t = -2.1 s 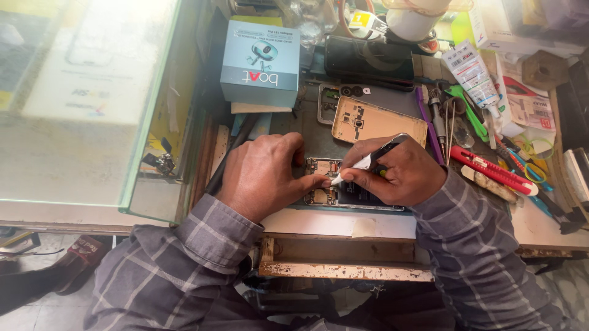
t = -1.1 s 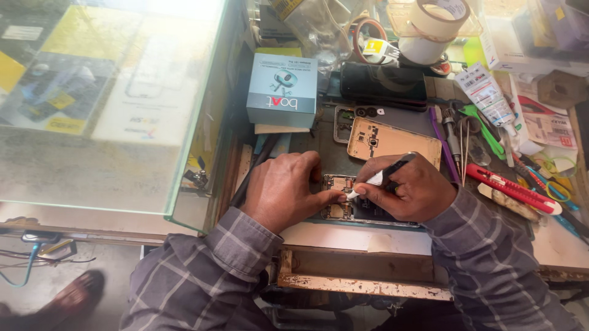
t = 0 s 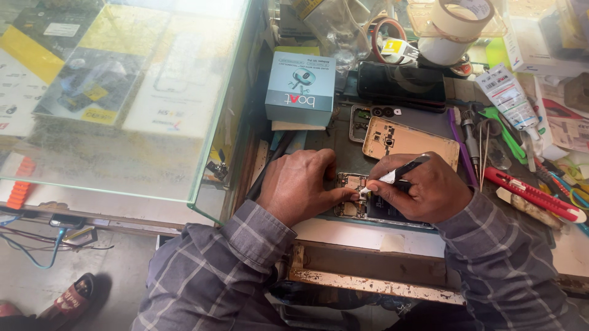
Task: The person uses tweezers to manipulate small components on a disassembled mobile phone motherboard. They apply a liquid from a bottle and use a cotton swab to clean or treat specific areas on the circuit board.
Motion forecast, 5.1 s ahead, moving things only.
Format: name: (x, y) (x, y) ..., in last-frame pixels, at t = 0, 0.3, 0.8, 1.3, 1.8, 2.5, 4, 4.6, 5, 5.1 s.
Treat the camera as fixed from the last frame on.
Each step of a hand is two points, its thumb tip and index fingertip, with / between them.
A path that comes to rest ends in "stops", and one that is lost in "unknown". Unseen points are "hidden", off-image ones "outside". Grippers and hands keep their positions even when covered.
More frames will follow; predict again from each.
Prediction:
black tweezers with white tissue-wrapped tip: (394, 176) (395, 177) (395, 174) (394, 173) (397, 171) (401, 164) (392, 186) (405, 187) (404, 187) (406, 182)
left hand: (353, 196)/(325, 178) (354, 194)/(326, 178) (352, 192)/(326, 173) (352, 192)/(325, 172) (349, 189)/(324, 173) (349, 189)/(322, 173) (346, 188)/(320, 174) (355, 184)/(340, 171) (362, 214)/(359, 190) (362, 212)/(359, 192)
right hand: (370, 189)/(373, 182) (371, 186)/(374, 182) (371, 184)/(376, 180) (369, 185)/(371, 180) (373, 183)/(376, 179) (377, 177)/(382, 174) (385, 194)/(366, 187) (399, 194)/(374, 189) stops

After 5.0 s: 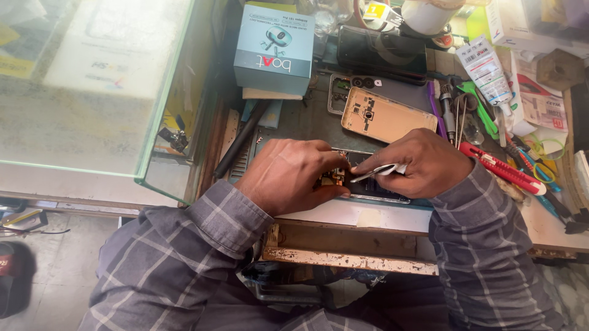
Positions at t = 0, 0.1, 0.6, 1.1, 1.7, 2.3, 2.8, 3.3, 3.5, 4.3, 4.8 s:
black tweezers with white tissue-wrapped tip: (387, 169) (390, 164) (381, 167) (368, 175) (385, 146) (343, 157) (342, 166) (338, 160) (336, 153) (335, 151) (330, 155)
left hand: (346, 197)/(342, 172) (346, 195)/(343, 173) (344, 194)/(340, 168) (338, 184)/(337, 166) (340, 184)/(337, 159) (356, 173)/(342, 155) (352, 169)/(337, 168) (342, 168)/(332, 154) (327, 154)/(322, 155) (321, 156)/(322, 135) (315, 152)/(307, 160)
right hand: (382, 176)/(360, 171) (381, 173)/(362, 167) (378, 174)/(357, 164) (373, 176)/(354, 165) (381, 154)/(371, 130) (359, 168)/(361, 140) (362, 175)/(358, 147) (359, 167)/(357, 145) (353, 164)/(360, 144) (352, 164)/(354, 139) (347, 165)/(346, 146)

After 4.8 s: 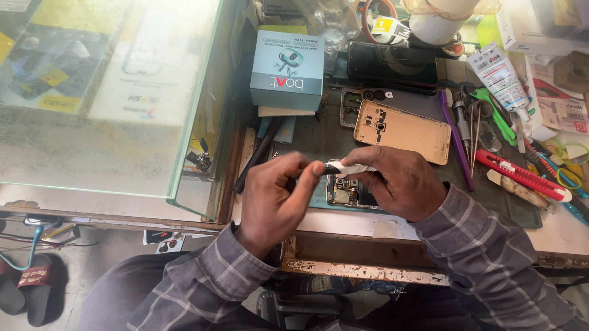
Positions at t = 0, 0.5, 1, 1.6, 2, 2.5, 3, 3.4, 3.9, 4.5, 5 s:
black tweezers with white tissue-wrapped tip: (337, 168) (341, 170) (340, 165) (420, 123) (399, 145) (382, 159) (380, 157) (378, 158) stops
left hand: (321, 166)/(314, 174) (321, 171)/(320, 166) (317, 166)/(319, 170) (333, 190)/(328, 170) (343, 225)/(335, 197) (339, 220)/(335, 196) stops
right hand: (354, 177)/(351, 159) (360, 177)/(352, 160) (351, 168)/(346, 154) (392, 144)/(388, 132) (377, 167)/(376, 153) (367, 175)/(366, 166) (365, 175)/(363, 166) (365, 176)/(363, 166) (365, 175)/(366, 168) (366, 180)/(366, 173) (364, 179)/(363, 170)

